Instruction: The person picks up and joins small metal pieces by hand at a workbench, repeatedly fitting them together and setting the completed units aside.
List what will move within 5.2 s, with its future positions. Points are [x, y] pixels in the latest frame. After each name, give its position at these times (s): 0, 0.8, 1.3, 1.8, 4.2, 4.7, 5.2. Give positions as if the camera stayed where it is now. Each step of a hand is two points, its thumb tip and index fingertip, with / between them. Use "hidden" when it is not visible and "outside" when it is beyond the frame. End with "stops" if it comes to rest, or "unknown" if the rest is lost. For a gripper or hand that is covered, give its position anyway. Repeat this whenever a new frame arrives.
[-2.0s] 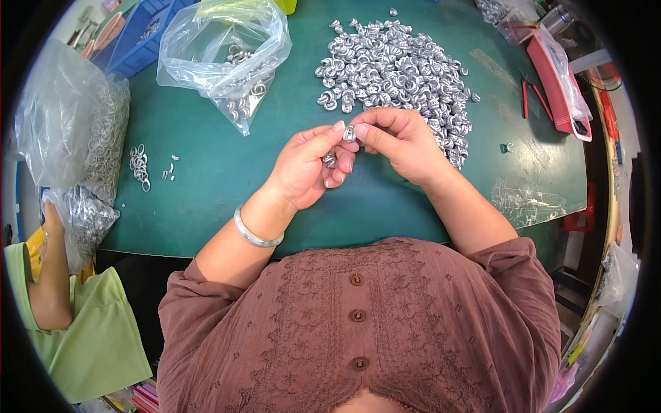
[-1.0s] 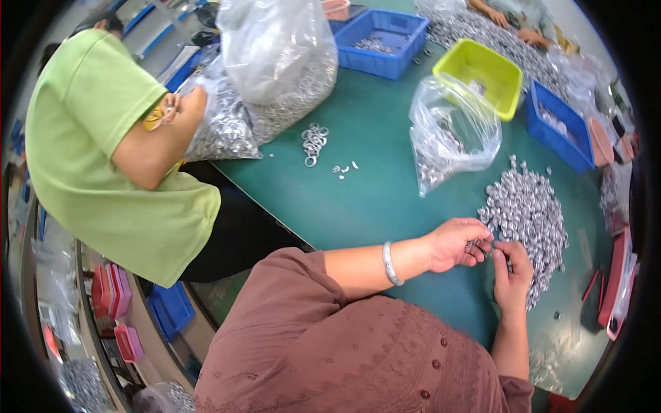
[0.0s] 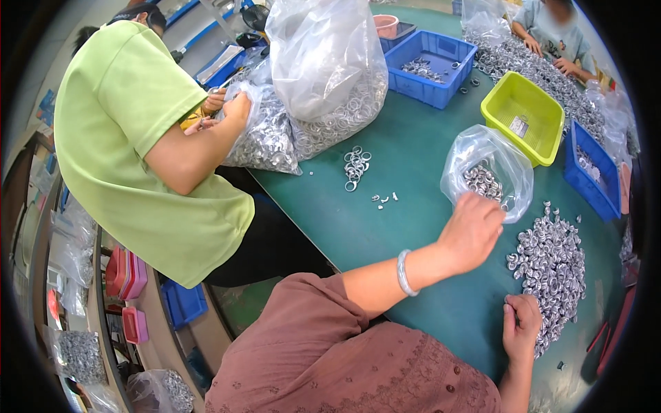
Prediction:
clear plastic bag of metal parts: [485, 178] [491, 191] stops
left hand: [497, 231]/[504, 217] [499, 261]/[503, 248] stops

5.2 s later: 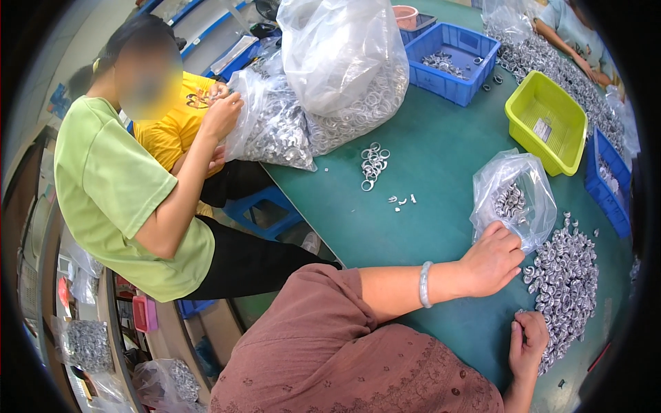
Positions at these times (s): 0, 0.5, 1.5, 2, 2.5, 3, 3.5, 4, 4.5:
silver metal clasp with ring: hidden hidden hidden hidden hidden hidden [464, 214] [526, 275] [524, 281]
left hand: [514, 272]/[519, 259] [522, 264]/[526, 251] [238, 77]/[234, 72] [243, 97]/[240, 98] [230, 85]/[227, 82] [221, 42]/[220, 42] [461, 245]/[498, 133] [503, 277]/[523, 245] [512, 278]/[519, 277]
right hand: [520, 323]/[520, 319] [528, 317]/[527, 313] [483, 255]/[478, 246] [514, 281]/[510, 256] [512, 283]/[509, 260] [492, 274]/[490, 264] [502, 245]/[506, 211] [540, 286]/[540, 266] [540, 282]/[535, 265]

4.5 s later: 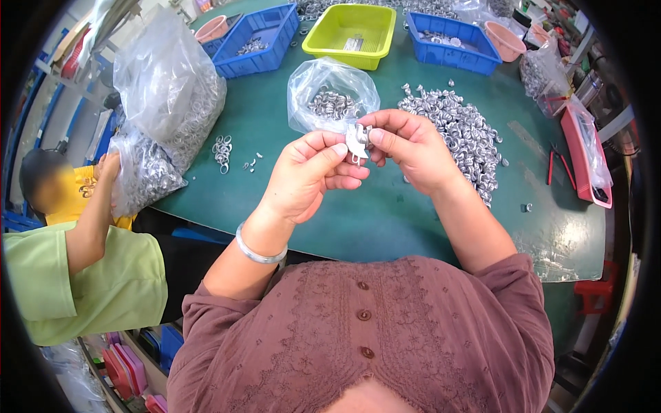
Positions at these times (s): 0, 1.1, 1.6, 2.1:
silver metal clasp with ring: [357, 141] [347, 145] [343, 158] [347, 160]
left hand: [340, 145]/[350, 142] [337, 152]/[342, 146] [335, 159]/[338, 147] [334, 161]/[337, 151]
right hand: [373, 132]/[361, 125] [365, 157]/[357, 134] [361, 164]/[357, 149] [364, 161]/[357, 134]

